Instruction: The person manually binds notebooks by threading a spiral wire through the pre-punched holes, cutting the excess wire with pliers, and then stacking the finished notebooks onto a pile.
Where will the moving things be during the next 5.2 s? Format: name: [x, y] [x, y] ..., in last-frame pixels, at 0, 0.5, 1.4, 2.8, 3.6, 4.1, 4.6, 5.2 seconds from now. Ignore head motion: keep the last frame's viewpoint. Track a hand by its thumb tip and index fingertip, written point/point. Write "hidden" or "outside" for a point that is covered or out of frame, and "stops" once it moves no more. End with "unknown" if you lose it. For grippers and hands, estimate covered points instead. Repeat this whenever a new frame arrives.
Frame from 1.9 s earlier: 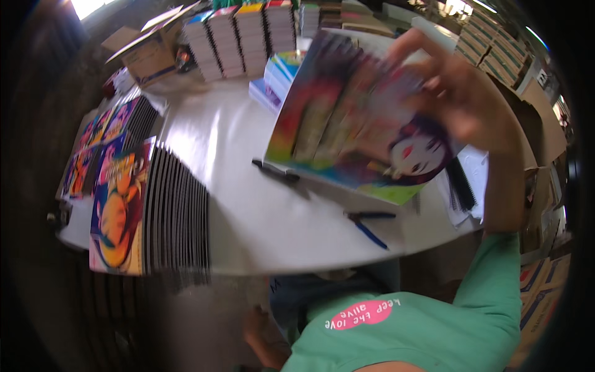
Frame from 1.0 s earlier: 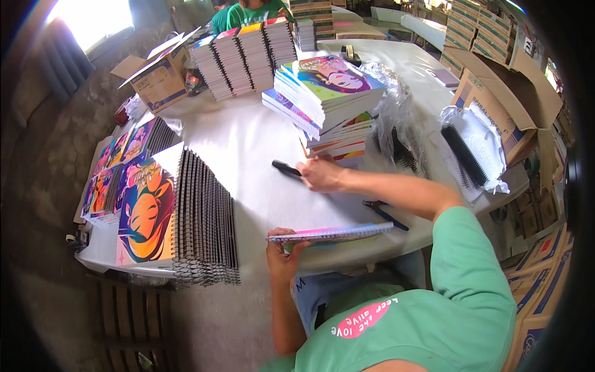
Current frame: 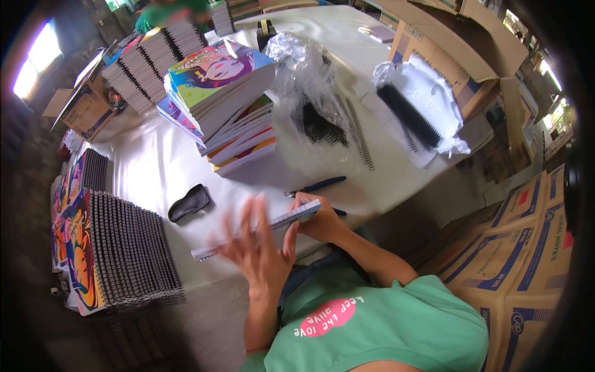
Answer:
Glam Girl notebook: [260, 229] [265, 212] [265, 211] [239, 251] [229, 243] [262, 234] [273, 229] [271, 229]
black rubber pad: [189, 203] [189, 203] [189, 203] [251, 169] [260, 210] [303, 214] [249, 192] [231, 185]
black spiral wire: hidden [359, 100] [338, 199] [304, 244] [303, 237] [290, 224] [279, 222] [271, 222]
left hand: [280, 225]/[261, 215] [296, 212]/[292, 205] [317, 207]/[299, 186] [276, 248]/[251, 246] [291, 239]/[239, 217] [274, 235]/[227, 234] [271, 229]/[215, 223] [237, 227]/[208, 225]
right hand: [294, 227]/[295, 213] [357, 106]/[363, 100] [339, 205]/[325, 192] [263, 176]/[246, 178] [286, 209]/[270, 213] [261, 210]/[251, 208] [259, 198]/[244, 197] [239, 187]/[229, 180]

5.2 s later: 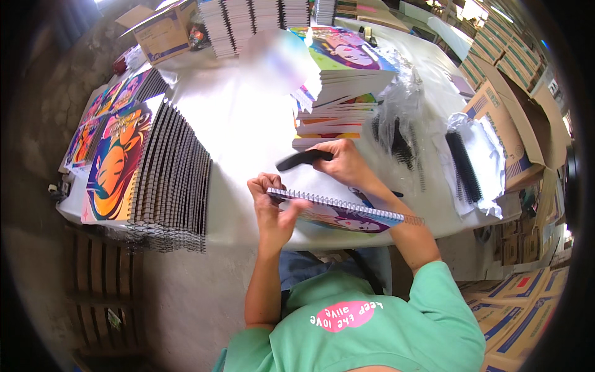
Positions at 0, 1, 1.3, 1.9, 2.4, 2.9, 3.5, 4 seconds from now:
Glam Girl notebook: [337, 212] [322, 186] [327, 186] [273, 251] [131, 155] [114, 161] stops
Glam Girl notebook: [344, 48] [344, 48] [344, 48] [344, 48] [344, 48] [344, 48] [356, 35] [300, 215]
blue-handled pliers: [367, 197] [347, 241] [351, 262] [383, 214] stops
black spiral wire: [344, 205] [332, 181] [337, 180] [257, 222] [102, 152] [84, 179] hidden hidden
left hand: [309, 197]/[275, 185] [312, 209]/[300, 213] [320, 210]/[306, 215] [145, 291]/[124, 272] [78, 208]/[79, 192] [75, 298]/[62, 271] [330, 269]/[274, 268] [324, 220]/[324, 208]
right hand: [313, 163]/[305, 153] [343, 256]/[334, 227] [348, 270]/[334, 244] [409, 188]/[386, 144] [139, 84]/[141, 81] [232, 38]/[235, 22] [397, 29]/[399, 24] [453, 136]/[449, 131]

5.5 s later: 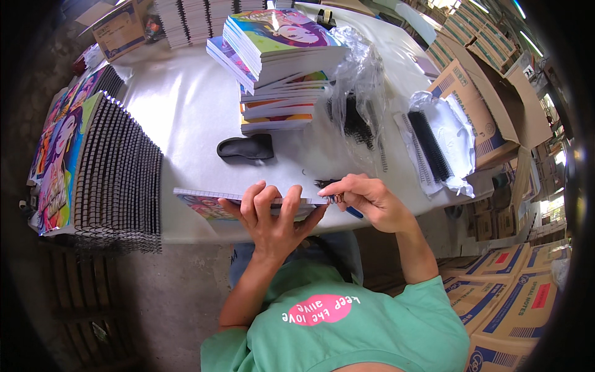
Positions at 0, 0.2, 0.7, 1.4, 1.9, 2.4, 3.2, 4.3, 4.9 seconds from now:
Glam Girl notebook: [251, 203] [250, 201] [248, 201] [254, 209] [249, 200] [241, 200] [277, 193] [254, 165] [259, 164]
black rubber pad: [245, 148] [245, 148] [245, 148] [238, 144] [337, 180] [310, 198] [266, 159] [260, 156] [260, 156]
blue-handled pliers: [342, 198] [342, 198] [342, 198] [342, 198] [342, 198] [342, 198] [342, 198] [333, 197] [258, 230]
black spiral wire: [333, 198] [334, 204] [324, 196] [324, 219] [335, 203] [353, 216] [302, 185] [262, 151] [262, 148]
left hand: [318, 201]/[298, 189] [317, 204]/[298, 186] [318, 201]/[298, 181] [303, 218]/[271, 202] [305, 211]/[270, 206] [303, 211]/[266, 186] [274, 199]/[223, 181] [223, 182]/[213, 173] [238, 196]/[221, 173]
right hand: [342, 199]/[324, 193] [336, 216]/[322, 201] [321, 215]/[319, 190] [258, 167]/[242, 143] [330, 183]/[319, 181] [325, 188]/[308, 186] [280, 165]/[263, 156] [336, 204]/[339, 178] [264, 236]/[254, 204]

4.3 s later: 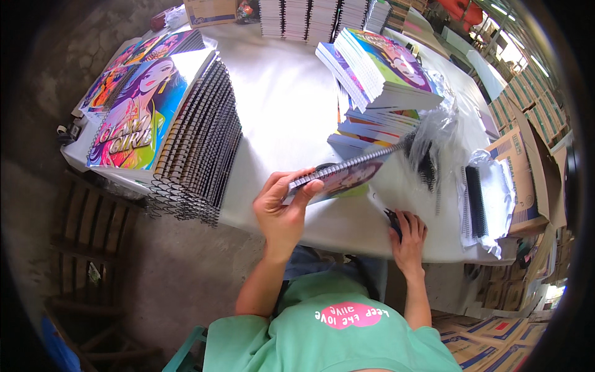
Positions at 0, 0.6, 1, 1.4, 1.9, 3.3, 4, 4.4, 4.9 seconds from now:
Glam Girl notebook: [339, 175] [345, 175] [334, 180] [358, 194] outside [146, 103] stops
Glam Girl notebook: [392, 60] [392, 60] [392, 60] [392, 60] hidden [393, 62] [361, 206] [361, 203] [356, 203]
blue-handled pliers: [395, 223] [369, 232] [376, 223] hidden hidden [405, 220] stops
black spiral wire: [346, 164] [349, 161] [336, 164] [364, 158] [143, 6] [184, 104] stops
left hand: [317, 182]/[309, 171] [325, 199]/[328, 174] [306, 184]/[286, 163] [238, 219]/[240, 194] [65, 157]/[63, 144] [92, 326]/[62, 293] [386, 227]/[396, 190] [360, 218]/[380, 196] [394, 227]/[380, 192]
right hand: [389, 231]/[399, 208] [347, 241]/[349, 210] [366, 234]/[363, 209] [400, 203]/[411, 168] unknown

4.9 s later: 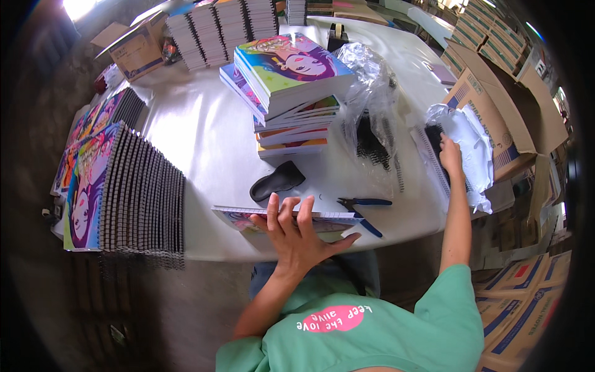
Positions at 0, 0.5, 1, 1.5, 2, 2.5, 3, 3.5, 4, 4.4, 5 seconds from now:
Glam Girl notebook: [284, 219] [278, 219] [277, 221] [281, 216] [280, 226] [281, 224] [276, 218] [271, 213] [267, 209] [310, 213] [302, 211]
black rubber pad: [277, 181] [277, 181] [277, 181] [277, 181] [277, 181] [271, 178] [389, 209] [337, 195] [361, 209] [361, 188] [331, 186]
black spiral wire: [442, 149] [384, 214] [355, 216] [367, 222] [359, 237] [352, 231] [355, 228] [367, 215] [326, 220] [332, 210] [312, 205]
left hand: [346, 225]/[309, 199] [343, 213]/[320, 204] [345, 215]/[330, 201] [330, 227]/[299, 198] [327, 237]/[301, 226] [328, 232]/[302, 221] [327, 225]/[294, 226] [328, 223]/[296, 219] [326, 224]/[284, 186] [309, 216]/[266, 201] [298, 209]/[244, 186]
right hand: [447, 146]/[443, 130] [377, 214]/[367, 202] [364, 215]/[353, 210] [359, 234]/[347, 211] [336, 196]/[320, 191] [289, 180]/[277, 167] [363, 211]/[353, 212] [345, 199]/[337, 192] [325, 194]/[314, 194] [312, 183]/[298, 182] [293, 178]/[282, 174]

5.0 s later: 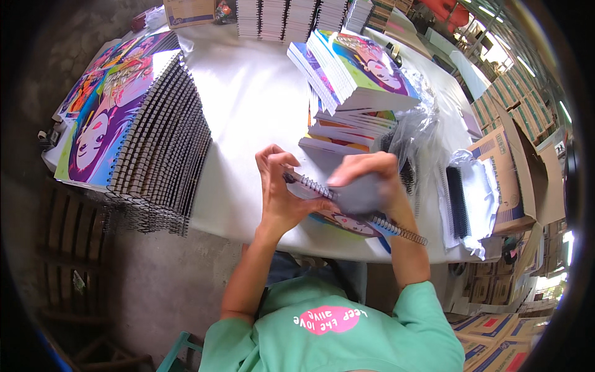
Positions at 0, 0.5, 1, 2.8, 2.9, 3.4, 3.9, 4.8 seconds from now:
Glam Girl notebook: [337, 209] [338, 205] [303, 183] [110, 100] [123, 113] [106, 111] stops
Glam Girl notebook: [367, 63] [367, 63] [367, 63] [367, 63] [367, 63] [367, 63] [375, 64] [306, 212]
black rubber pad: [358, 193] [315, 149] [317, 174] stops
blue-handled pliers: [384, 242] [380, 235] [376, 229] hidden hidden [397, 231] stops
black spiral wire: [358, 206] [346, 197] [311, 166] [66, 86] [89, 104] [73, 124] hidden hidden
left hand: [336, 207]/[291, 167] [311, 178]/[284, 166] [272, 190]/[261, 175] [39, 152]/[42, 134] [56, 154]/[66, 139] [39, 251]/[38, 208] outside [329, 222]/[342, 208]
right hand: [342, 175]/[332, 167] [327, 166]/[320, 149] [372, 241]/[383, 218] [163, 44]/[175, 18] [174, 59]/[182, 42] [234, 35]/[250, 5] [406, 66]/[417, 78] [418, 162]/[429, 153]

